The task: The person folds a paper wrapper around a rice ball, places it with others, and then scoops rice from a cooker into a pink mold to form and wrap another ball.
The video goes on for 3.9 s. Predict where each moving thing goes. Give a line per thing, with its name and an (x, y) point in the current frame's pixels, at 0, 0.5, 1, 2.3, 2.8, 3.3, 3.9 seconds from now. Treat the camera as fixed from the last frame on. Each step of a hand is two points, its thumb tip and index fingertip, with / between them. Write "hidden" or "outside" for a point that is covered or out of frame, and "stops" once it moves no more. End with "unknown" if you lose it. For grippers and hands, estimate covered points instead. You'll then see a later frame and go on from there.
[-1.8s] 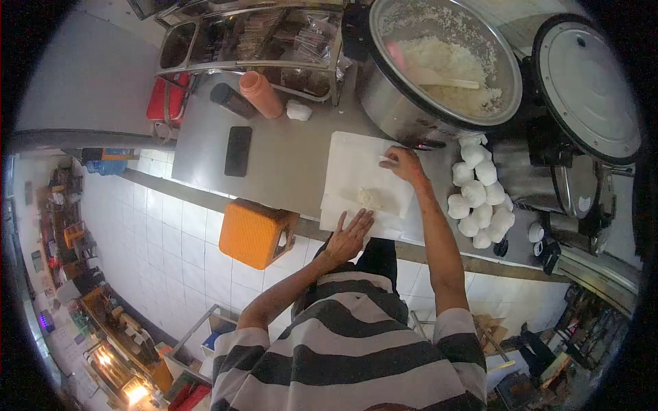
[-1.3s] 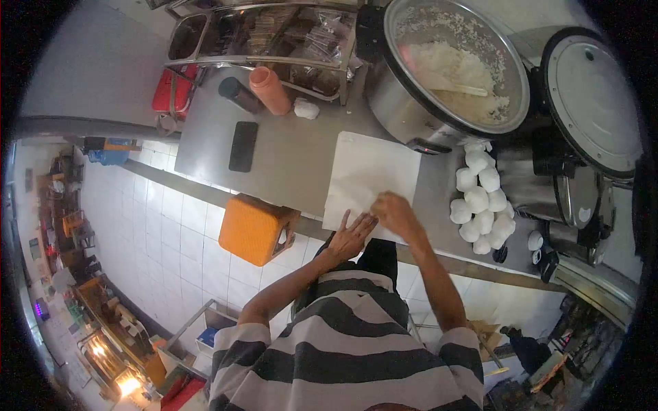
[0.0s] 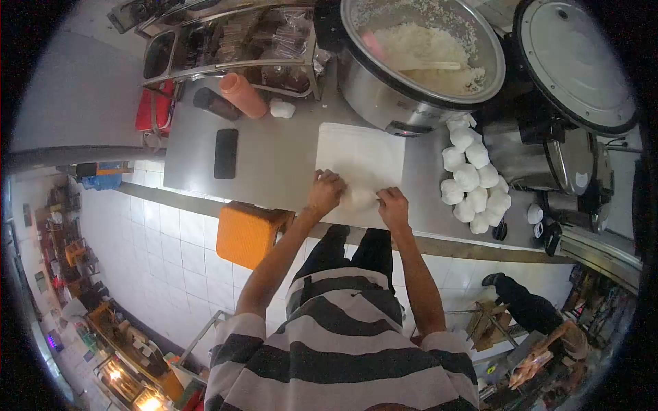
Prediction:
white paper wrapper with rice ball: (360, 197) (359, 195) (362, 187) (354, 219) (399, 218) (438, 210) (458, 135)
left hand: (341, 188)/(344, 183) (333, 204)/(343, 190) (341, 188)/(347, 184) (340, 219)/(340, 207) (376, 219)/(385, 212) (395, 207)/(402, 204) (456, 143)/(437, 135)
right hand: (381, 203)/(378, 193) (382, 212)/(379, 203) (380, 192)/(379, 188) (356, 212)/(357, 198) (381, 212)/(397, 193) (410, 207)/(428, 191) (465, 203)/(466, 191)

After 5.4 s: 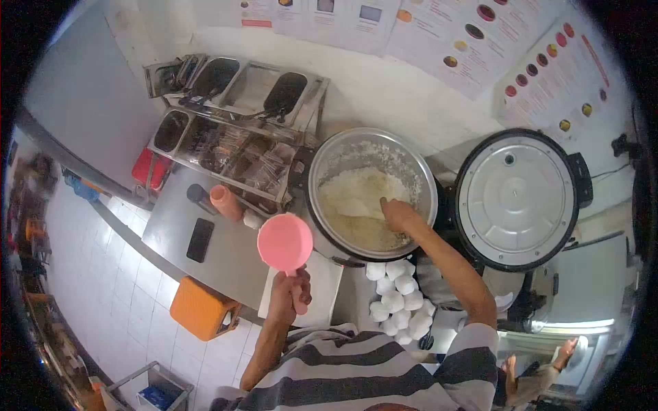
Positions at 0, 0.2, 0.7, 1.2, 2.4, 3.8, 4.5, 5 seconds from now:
pink rice mold with handle: (285, 245) (284, 232) (303, 226) (305, 228) (297, 226) (289, 227) (289, 219) (354, 193)
white rice paddle: (378, 209) hidden hidden hidden hidden hidden (337, 202) (391, 172)
left hand: (301, 277)/(302, 269) (305, 258)/(304, 254) (334, 233)/(323, 233) (332, 232)/(323, 235) (332, 232)/(323, 233) (331, 239)/(318, 234) (327, 237)/(317, 232) (368, 218)/(367, 218)
right hand: (392, 222)/(385, 201) (364, 208)/(355, 194) (394, 210)/(391, 203) (388, 226)/(387, 218) (354, 228)/(355, 225) (359, 217)/(364, 220) (353, 205)/(348, 206) (406, 201)/(402, 183)

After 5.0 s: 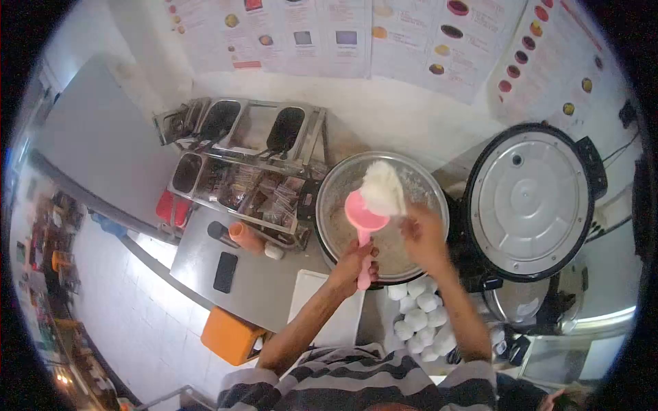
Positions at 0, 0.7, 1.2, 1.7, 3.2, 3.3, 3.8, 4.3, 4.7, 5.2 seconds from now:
pink rice mold with handle: (365, 218) (365, 213) (362, 215) (365, 215) (379, 272) (392, 233) (349, 221) stops
white rice paddle: (391, 195) (392, 201) (390, 211) (391, 212) hidden hidden hidden hidden hidden hidden
white paper wrapper with rice ball: (325, 310) (325, 310) (325, 310) (325, 310) (325, 310) (325, 310) (325, 310) (324, 315) (324, 315) (322, 328)
left hand: (372, 243)/(372, 243) (374, 241)/(370, 239) (374, 246)/(370, 241) (380, 249)/(376, 247) (290, 339)/(285, 336) (289, 338)/(285, 337) (287, 338)/(285, 338) (306, 341)/(299, 325) (294, 332)/(296, 326) (287, 344)/(292, 339)
right hand: (408, 223)/(402, 206) (424, 243)/(409, 215) (420, 248)/(408, 221) (415, 252)/(407, 222) (339, 301)/(356, 294) (357, 263)/(369, 249) (333, 341)/(338, 332) (336, 333)/(337, 330) (331, 336)/(335, 327) (344, 353)/(337, 348)

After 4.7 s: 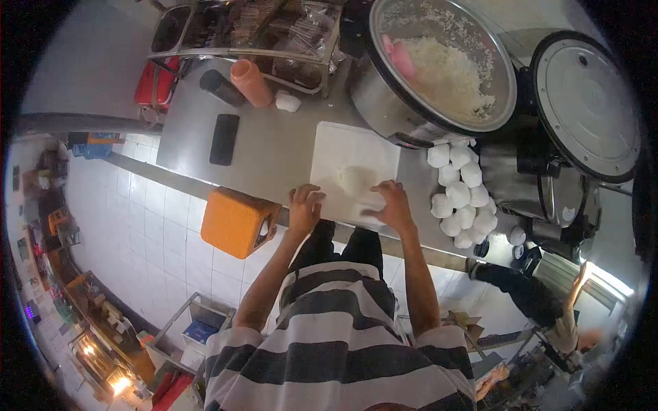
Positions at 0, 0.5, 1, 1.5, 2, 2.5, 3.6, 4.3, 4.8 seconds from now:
white paper wrapper with rice ball: (355, 180) (351, 199) (346, 196) (347, 188) (349, 191) (340, 198) (351, 195) (349, 193) (348, 187)
left hand: (319, 204)/(322, 195) (309, 222)/(316, 215) (313, 194)/(309, 194) (345, 232)/(350, 209) (347, 229)/(352, 205) (342, 237)/(346, 219) (326, 201)/(332, 193) (329, 195)/(333, 192) (332, 188)/(335, 178)
right hand: (368, 207)/(373, 195) (381, 230)/(374, 223) (374, 200)/(379, 200) (368, 166)/(371, 161) (350, 161)/(350, 156) (354, 216)/(353, 215) (372, 198)/(365, 190) (370, 196)/(365, 191) (363, 180)/(361, 173)

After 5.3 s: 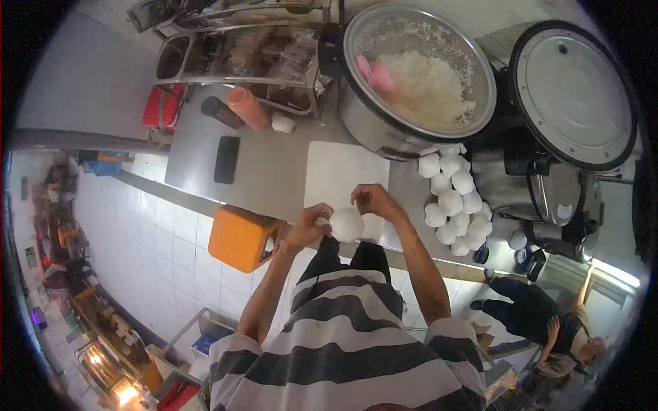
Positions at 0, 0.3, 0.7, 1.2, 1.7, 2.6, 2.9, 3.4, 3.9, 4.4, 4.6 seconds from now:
pink rice mold with handle: (377, 77) (377, 77) (377, 77) (377, 77) (377, 77) (323, 130) (314, 139) (340, 97) (334, 103) stops
white paper wrapper with rice ball: (347, 224) (352, 221) (397, 223) (427, 213) (427, 190) stops
left hand: (331, 228)/(333, 218) (334, 226)/(336, 215) (371, 222)/(376, 213) (419, 220)/(416, 218) (415, 192)/(404, 184) (339, 159)/(341, 156) (325, 151)/(329, 159) (375, 97)/(360, 96) (373, 103)/(369, 104) (373, 105)/(357, 98) (371, 100)/(358, 98)
right hand: (358, 211)/(354, 206) (372, 216)/(365, 202) (393, 225)/(401, 205) (434, 217)/(434, 203) (449, 90)/(448, 87) (437, 120)/(435, 104) (414, 106)/(410, 93) (419, 54)/(421, 54) (388, 90)/(383, 87) (407, 94)/(400, 88) (398, 113)/(388, 105)

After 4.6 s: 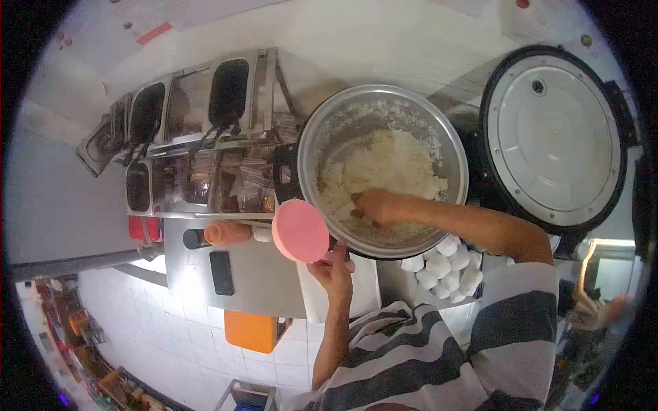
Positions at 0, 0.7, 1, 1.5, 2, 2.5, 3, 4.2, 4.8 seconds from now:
pink rice mold with handle: (301, 232) (309, 234) (307, 230) (290, 236) (369, 180) (363, 174) (363, 171) (280, 292) (294, 317)
white rice paddle: hidden hidden (355, 208) (401, 184) (398, 150) (405, 160) (392, 173) (399, 221) (399, 221)
portion of white rice: hidden hidden hidden (366, 187) (370, 178) (372, 177) (379, 173) (275, 304) (293, 333)
left hand: (340, 242)/(327, 242) (340, 239)/(340, 250) (340, 240)/(335, 245) (301, 283)/(299, 269) (389, 226)/(385, 228) (385, 218)/(380, 218) (385, 223)/(380, 224) (287, 335)/(289, 331) (308, 360)/(308, 351)
right hand: (371, 219)/(359, 211) (369, 203)/(377, 199) (363, 198)/(377, 196) (403, 184)/(416, 190) (447, 214)/(432, 179) (453, 220)/(434, 188) (445, 219)/(422, 202) outside outside

